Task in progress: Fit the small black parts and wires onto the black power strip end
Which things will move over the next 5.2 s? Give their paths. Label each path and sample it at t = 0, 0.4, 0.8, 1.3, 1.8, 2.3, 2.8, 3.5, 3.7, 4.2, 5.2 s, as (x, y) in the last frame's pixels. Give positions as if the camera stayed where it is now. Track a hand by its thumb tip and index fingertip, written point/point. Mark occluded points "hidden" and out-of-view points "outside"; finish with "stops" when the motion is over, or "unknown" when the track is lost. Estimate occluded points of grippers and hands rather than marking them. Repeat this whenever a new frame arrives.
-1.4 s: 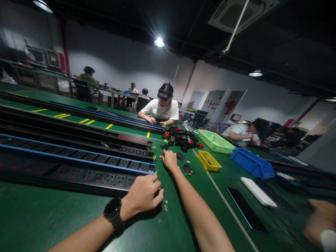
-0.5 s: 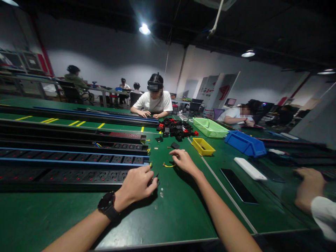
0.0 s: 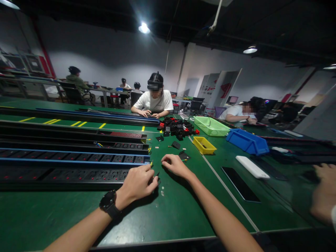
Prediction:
short yellow-green wire: (170, 164) (171, 163) (181, 161) (177, 162) (174, 163) (170, 164) (152, 164) (154, 162) (153, 152) (151, 150) (151, 163)
left hand: (155, 177)/(150, 181) (155, 177)/(150, 181) (155, 177)/(150, 182) (156, 179)/(150, 182) (156, 179)/(150, 182) (156, 178)/(150, 182) (150, 167)/(152, 165) (152, 161)/(151, 166) (149, 156)/(146, 160) (150, 155)/(147, 158) (149, 159)/(148, 162)
right hand: (163, 163)/(162, 164) (167, 156)/(167, 156) (188, 153)/(186, 154) (178, 162)/(173, 160) (171, 163)/(167, 163) (173, 165)/(169, 163) (161, 161)/(156, 161) (156, 162)/(151, 159) (164, 154)/(161, 149) (169, 152)/(166, 151) (168, 156)/(164, 156)

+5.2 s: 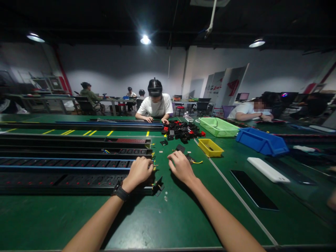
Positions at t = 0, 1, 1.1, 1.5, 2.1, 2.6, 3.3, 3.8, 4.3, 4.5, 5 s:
black plastic end cap: (189, 157) (189, 157) (189, 157) (188, 159) (188, 160) (184, 162) (176, 165) (160, 167) (157, 167) stops
right hand: (171, 160)/(168, 160) (203, 156)/(198, 154) (197, 157)/(194, 157) (192, 161)/(191, 161) (195, 158)/(195, 156) (177, 165)/(177, 166) (178, 165)/(177, 166) (162, 169)/(159, 169) stops

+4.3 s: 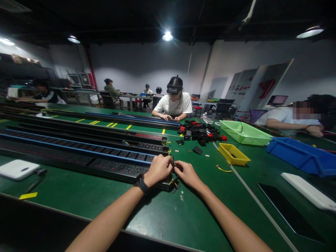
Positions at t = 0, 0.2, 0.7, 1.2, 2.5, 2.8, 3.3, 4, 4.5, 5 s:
short yellow-green wire: (224, 170) (224, 170) (224, 170) (224, 170) hidden (197, 166) (201, 166) stops
left hand: (170, 164)/(172, 164) (170, 164)/(172, 164) (169, 164)/(171, 164) (169, 164)/(171, 164) (169, 163)/(171, 164) (169, 163)/(171, 164) (169, 164)/(171, 165) (169, 149)/(171, 147) (167, 143)/(167, 144) (167, 147)/(166, 148)
right hand: (175, 168)/(171, 166) (175, 168)/(171, 166) (176, 168)/(173, 165) (192, 158)/(188, 156) (198, 163)/(196, 163) (204, 157)/(202, 155) (197, 153)/(200, 146) (177, 147)/(176, 148) (175, 146)/(172, 145) (175, 152)/(171, 148)

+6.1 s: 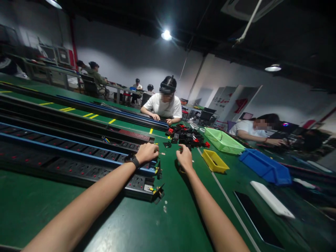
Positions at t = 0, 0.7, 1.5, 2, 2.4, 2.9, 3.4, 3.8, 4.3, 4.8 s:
black plastic end cap: (180, 155) (175, 155) (164, 150) (162, 158) (171, 158) (170, 160) (160, 156) stops
right hand: (177, 152)/(177, 146) (174, 157)/(175, 150) (161, 150)/(161, 145) (157, 163)/(159, 155) (166, 162)/(169, 159) (174, 158)/(172, 155) (161, 157)/(159, 155) (157, 159)/(158, 152) stops

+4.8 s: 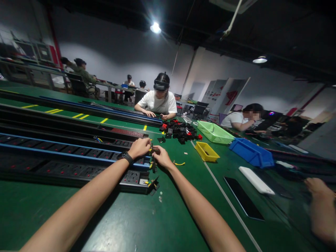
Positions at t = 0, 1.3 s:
left hand: (148, 145)/(150, 146) (177, 236)/(171, 238)
right hand: (153, 154)/(151, 147) (171, 163)/(171, 164)

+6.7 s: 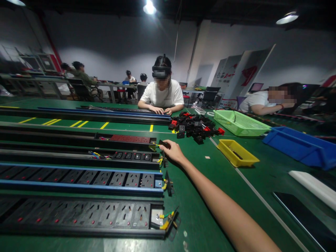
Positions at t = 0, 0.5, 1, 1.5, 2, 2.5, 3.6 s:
short yellow-green wire: (156, 146) (157, 146) (163, 151) stops
black plastic end cap: (172, 220) (172, 220) (172, 220) (194, 190) (208, 175) stops
right hand: (161, 147)/(160, 144) (162, 148)/(161, 143) (178, 198)/(175, 193) (197, 188)/(198, 189) (194, 184)/(197, 186) (171, 228)/(171, 221) (167, 224)/(161, 224)

